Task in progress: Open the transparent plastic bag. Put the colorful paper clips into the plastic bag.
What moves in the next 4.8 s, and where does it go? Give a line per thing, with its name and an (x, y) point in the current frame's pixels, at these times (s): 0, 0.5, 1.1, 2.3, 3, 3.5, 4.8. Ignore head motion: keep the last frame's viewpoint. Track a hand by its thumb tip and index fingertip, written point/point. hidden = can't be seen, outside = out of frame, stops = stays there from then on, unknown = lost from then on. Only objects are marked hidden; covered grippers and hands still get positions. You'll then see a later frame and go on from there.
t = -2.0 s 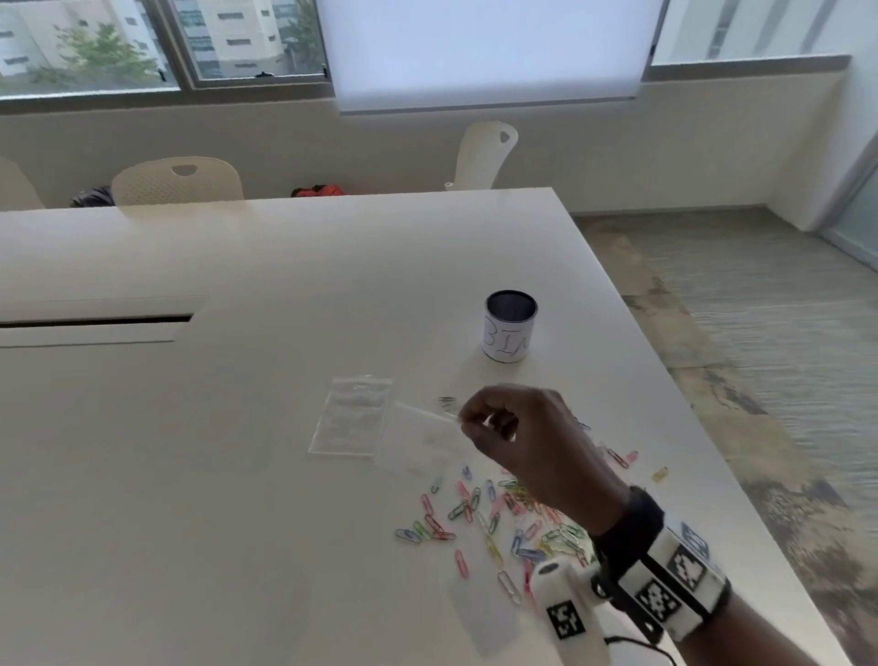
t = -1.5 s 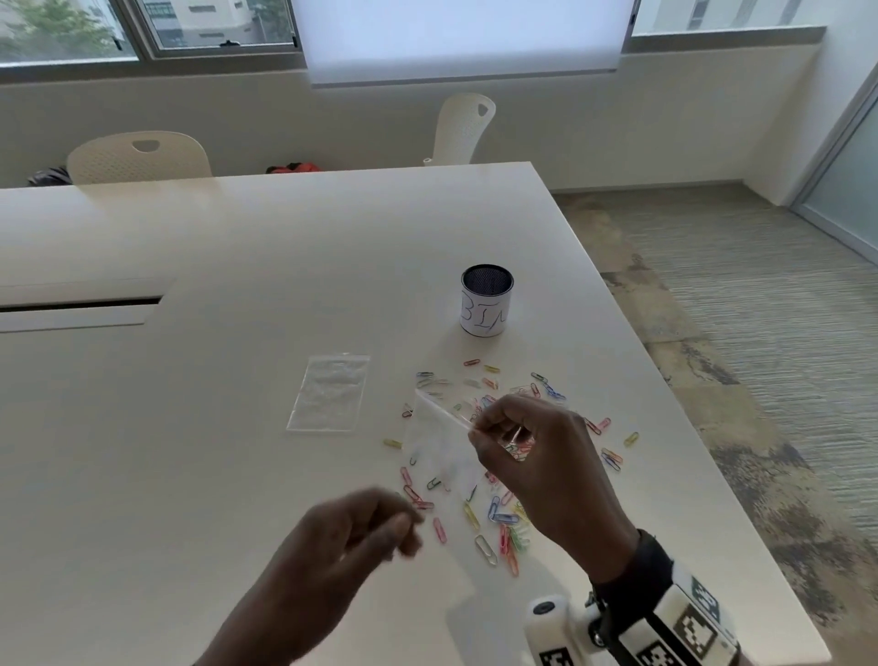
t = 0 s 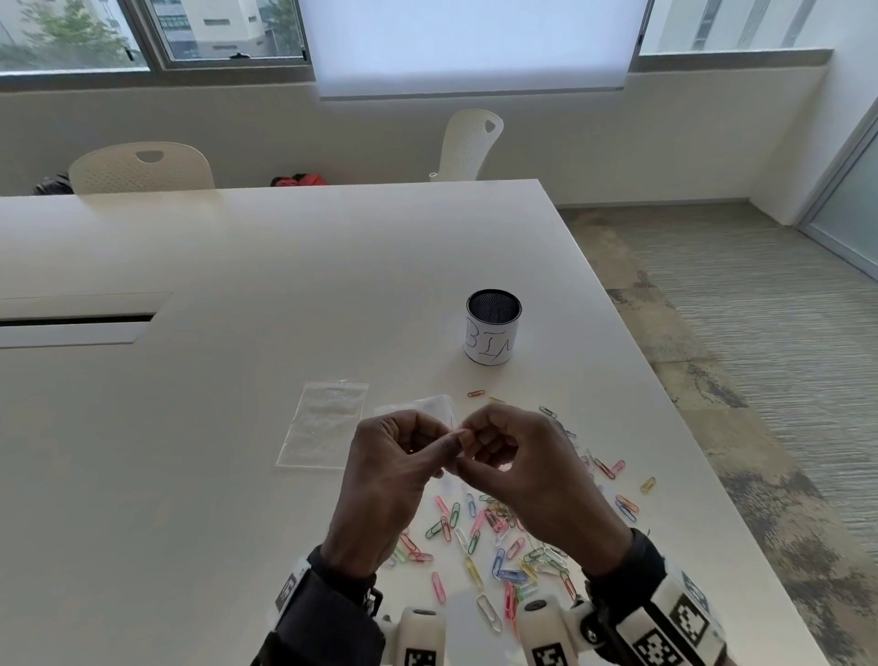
transparent plastic bag: (423, 413) (438, 392) (445, 403) (461, 405) (460, 399) (461, 402) (403, 470)
left hand: (467, 440)/(459, 444) (460, 432)/(453, 438) (462, 435)/(462, 429) (452, 430)/(452, 435) (459, 435)/(454, 437) (447, 441)/(450, 430) (426, 517)/(422, 435)
right hand: (450, 463)/(459, 446) (460, 442)/(460, 439) (464, 436)/(470, 439) (458, 436)/(469, 455) (465, 433)/(482, 436) (475, 435)/(499, 422) (424, 463)/(435, 459)

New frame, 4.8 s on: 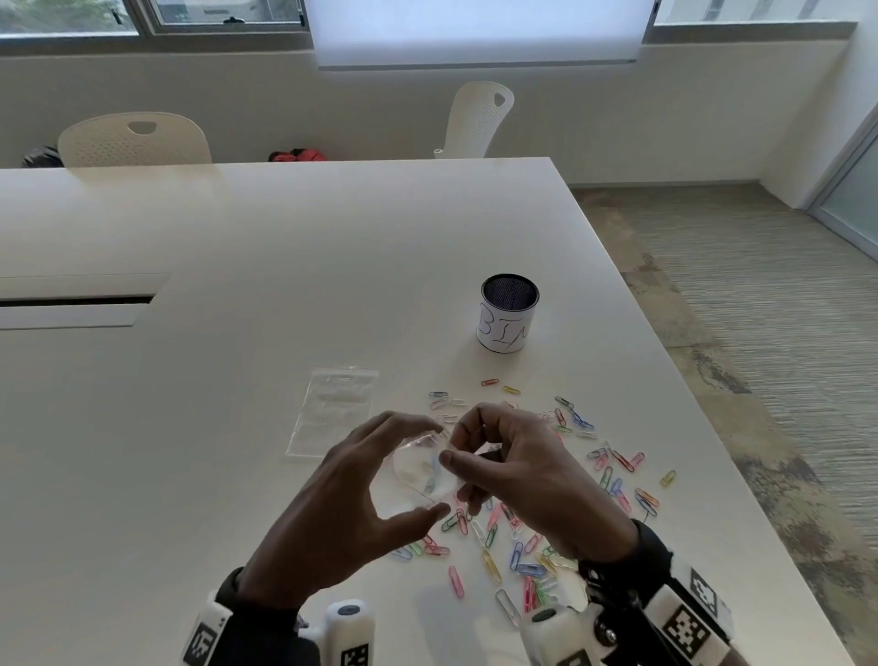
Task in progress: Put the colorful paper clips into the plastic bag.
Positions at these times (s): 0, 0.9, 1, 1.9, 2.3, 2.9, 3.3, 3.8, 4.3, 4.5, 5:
transparent plastic bag: (424, 467) (378, 471) (375, 470) (382, 472) (387, 475) (398, 479) (380, 479) (373, 484) (351, 483) stops
bunch of colorful paper clips: hidden hidden hidden (458, 427) (459, 442) (466, 432) (387, 452) hidden hidden hidden hidden
bunch of colorful paper clips: hidden hidden hidden hidden hidden hidden hidden hidden hidden (414, 532) (448, 502)
left hand: (449, 516)/(444, 430) (403, 502)/(388, 438) (400, 501)/(385, 438) (405, 500)/(386, 438) (414, 503)/(391, 442) (424, 504)/(394, 443) (412, 501)/(383, 445) (401, 507)/(372, 453) (380, 506)/(349, 454) stops
right hand: (446, 460)/(457, 455) (456, 393)/(440, 382) (458, 393)/(436, 384) (452, 452)/(437, 425) (463, 434)/(462, 444) (468, 424)/(468, 425) (394, 454)/(394, 454) (413, 428)/(405, 420) (394, 554)/(383, 518) (407, 554)/(396, 542) (442, 547)/(410, 460)

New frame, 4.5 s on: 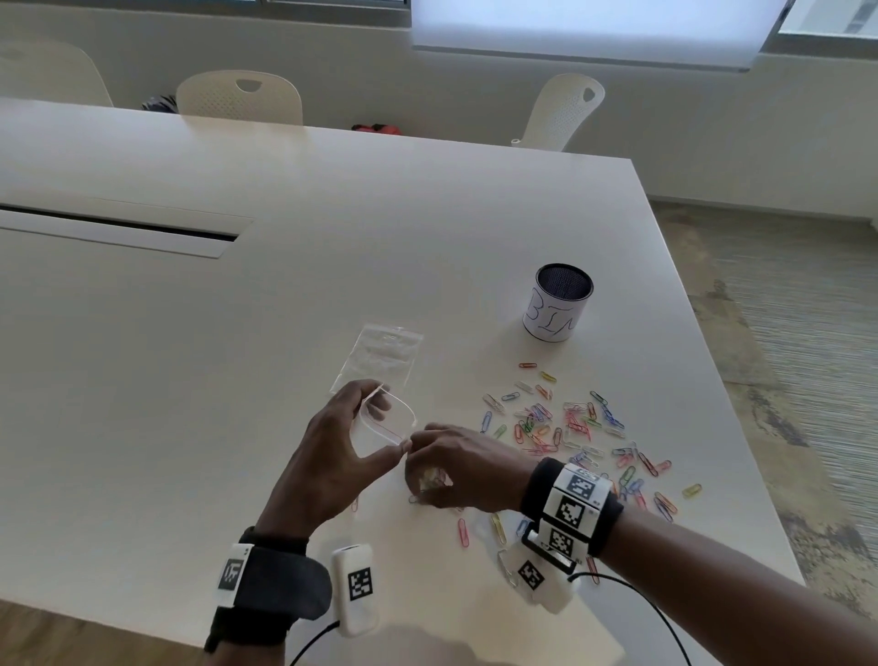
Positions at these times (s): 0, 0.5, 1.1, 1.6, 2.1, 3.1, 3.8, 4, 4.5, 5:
transparent plastic bag: (384, 420) (385, 420) (385, 420) (394, 419) (419, 433) (418, 439) (429, 429) stops
bunch of colorful paper clips: (432, 481) (468, 462) (474, 458) (488, 472) (496, 470) (424, 416) hidden hidden hidden hidden
bunch of colorful paper clips: hidden hidden hidden hidden hidden hidden hidden (535, 395) (530, 429) (529, 424)
left hand: (406, 446)/(387, 396) (406, 445)/(389, 395) (408, 444)/(392, 393) (416, 445)/(400, 391) (437, 458)/(427, 401) (445, 459)/(434, 407) (448, 454)/(435, 399) stops
right hand: (423, 498)/(415, 486) (456, 498)/(440, 418) (461, 478)/(450, 443) (486, 493)/(463, 462) (494, 463)/(490, 467) (439, 417)/(431, 417) (550, 370)/(528, 360) (542, 386)/(524, 390) (520, 471)/(510, 407) (533, 423)/(523, 425)

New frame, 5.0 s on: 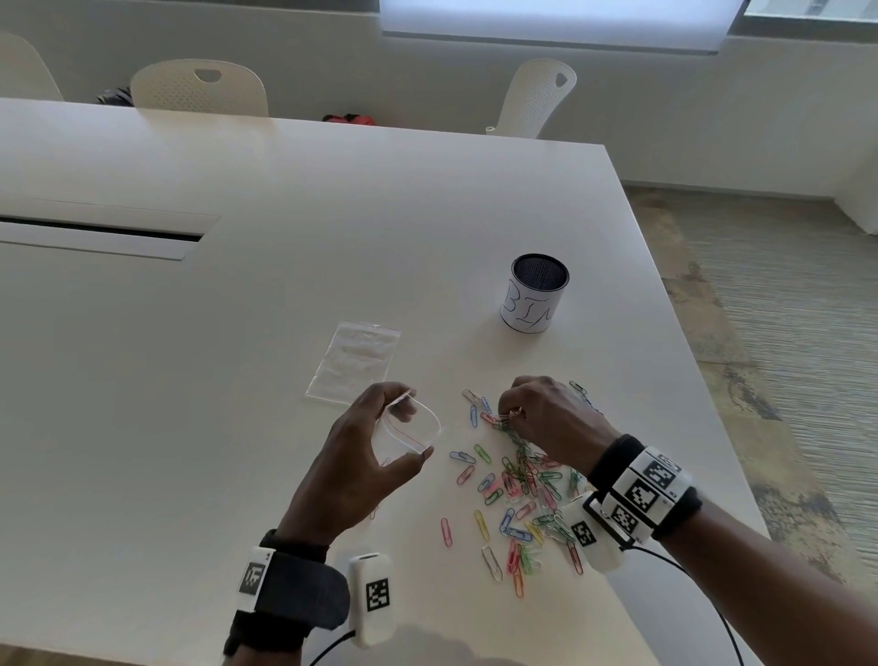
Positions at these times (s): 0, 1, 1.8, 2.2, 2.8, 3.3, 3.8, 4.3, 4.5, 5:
transparent plastic bag: (407, 428) (395, 437) (401, 431) (411, 428) (432, 426) (427, 425) (427, 426) (416, 436) (417, 436) (424, 426)
bunch of colorful paper clips: (509, 417) (396, 418) hidden hidden hidden hidden hidden hidden hidden hidden
bunch of colorful paper clips: hidden hidden (482, 404) (516, 412) (514, 431) (524, 422) (504, 403) (424, 414) (421, 413) hidden
left hand: (428, 453)/(412, 399) (422, 453)/(407, 404) (419, 452)/(404, 397) (429, 448)/(416, 394) (450, 451)/(438, 394) (443, 451)/(431, 395) (445, 450)/(433, 396) (442, 449)/(432, 397) (443, 451)/(432, 404) (438, 450)/(426, 394)
right hand: (513, 416)/(503, 419) (408, 418)/(401, 407) (471, 417)/(471, 414) (505, 441)/(495, 407) (514, 425)/(507, 433) (523, 428)/(523, 426) (511, 409)/(508, 399) (431, 423)/(424, 409) (434, 411)/(426, 406) (465, 469)/(455, 441)

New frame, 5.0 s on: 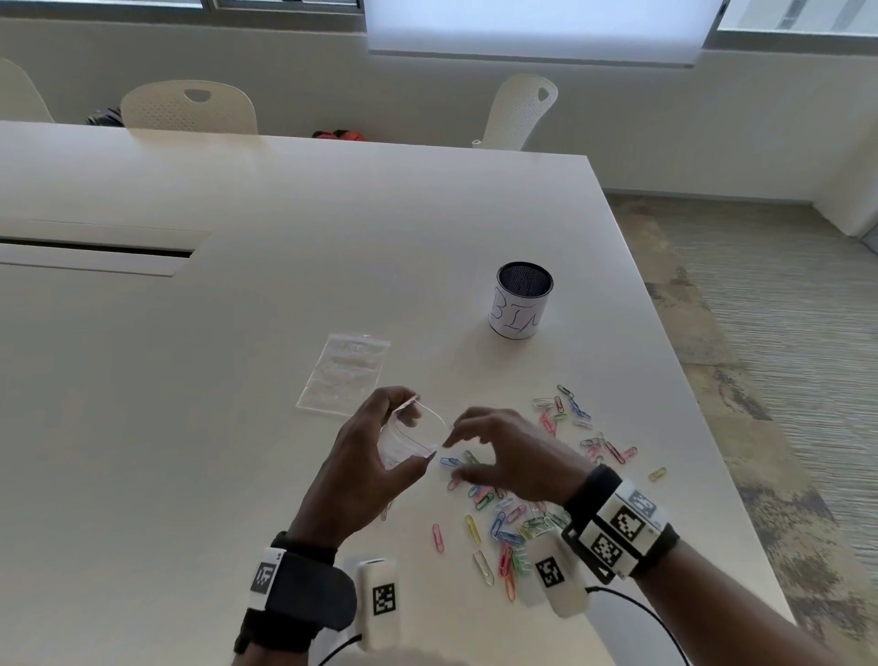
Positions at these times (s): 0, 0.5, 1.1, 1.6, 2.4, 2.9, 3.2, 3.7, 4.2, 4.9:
bunch of colorful paper clips: hidden (497, 444) (490, 460) (498, 462) (422, 407) hidden hidden hidden hidden hidden
bunch of colorful paper clips: hidden hidden hidden hidden hidden hidden (463, 471) (446, 507) (491, 484) (494, 479)
left hand: (428, 457)/(415, 401) (426, 457)/(413, 404) (429, 458)/(418, 403) (426, 458)/(415, 402) (424, 456)/(416, 405) (423, 457)/(411, 403) (421, 455)/(411, 401) (420, 456)/(408, 402) (423, 455)/(410, 403) (447, 454)/(435, 404)
right hand: (455, 474)/(445, 447) (482, 452)/(480, 441) (480, 473)/(473, 454) (493, 466)/(487, 466) (422, 404)/(422, 395) (444, 405)/(440, 402) (475, 453)/(467, 450) (426, 545)/(424, 504) (472, 522)/(462, 467) (493, 487)/(481, 480)

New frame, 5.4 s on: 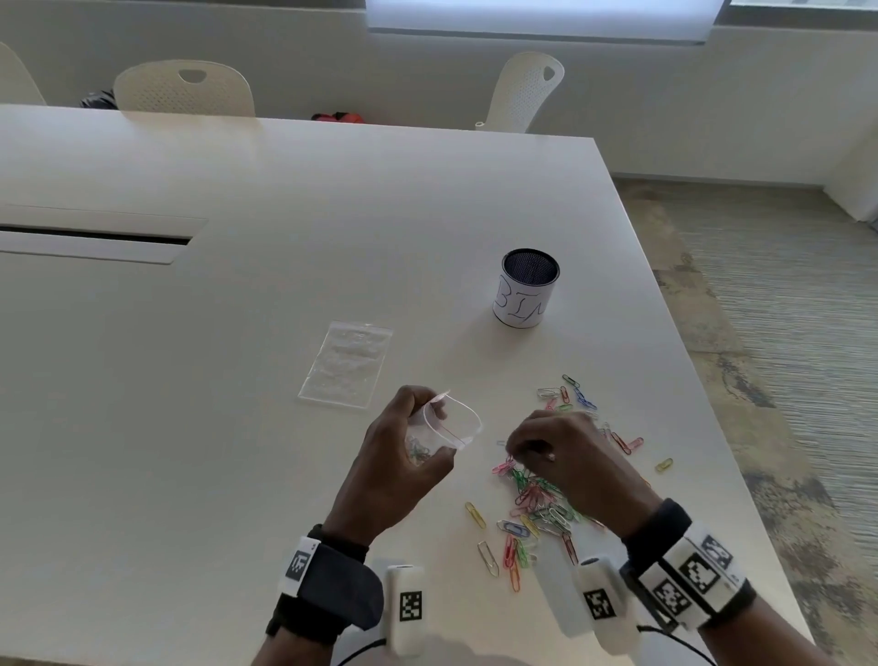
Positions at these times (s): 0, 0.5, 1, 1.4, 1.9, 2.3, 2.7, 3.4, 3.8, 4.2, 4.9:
transparent plastic bag: (443, 427) (447, 436) (443, 435) (455, 412) (463, 398) (472, 392) stops
bunch of colorful paper clips: (514, 452) (462, 428) (447, 425) hidden hidden hidden hidden hidden hidden hidden hidden
bunch of colorful paper clips: hidden hidden hidden (572, 394) (550, 415) (538, 424) (562, 412) hidden hidden hidden hidden
bunch of colorful paper clips: hidden hidden hidden hidden hidden hidden hidden hidden (610, 443) (592, 438) (558, 433)
left hand: (450, 452)/(440, 410) (464, 454)/(459, 411) (467, 449)/(460, 406) (471, 434)/(458, 398) (478, 424)/(466, 384) (480, 417)/(473, 378) stops
right hand: (517, 453)/(508, 449) (464, 431)/(446, 429) (455, 429)/(452, 429) (575, 378)/(564, 365) (536, 427)/(530, 402) (535, 422)/(533, 427) (552, 411)/(549, 407) (534, 365)/(531, 353) (665, 441)/(665, 432) (607, 428)/(596, 414) (535, 443)/(532, 422)

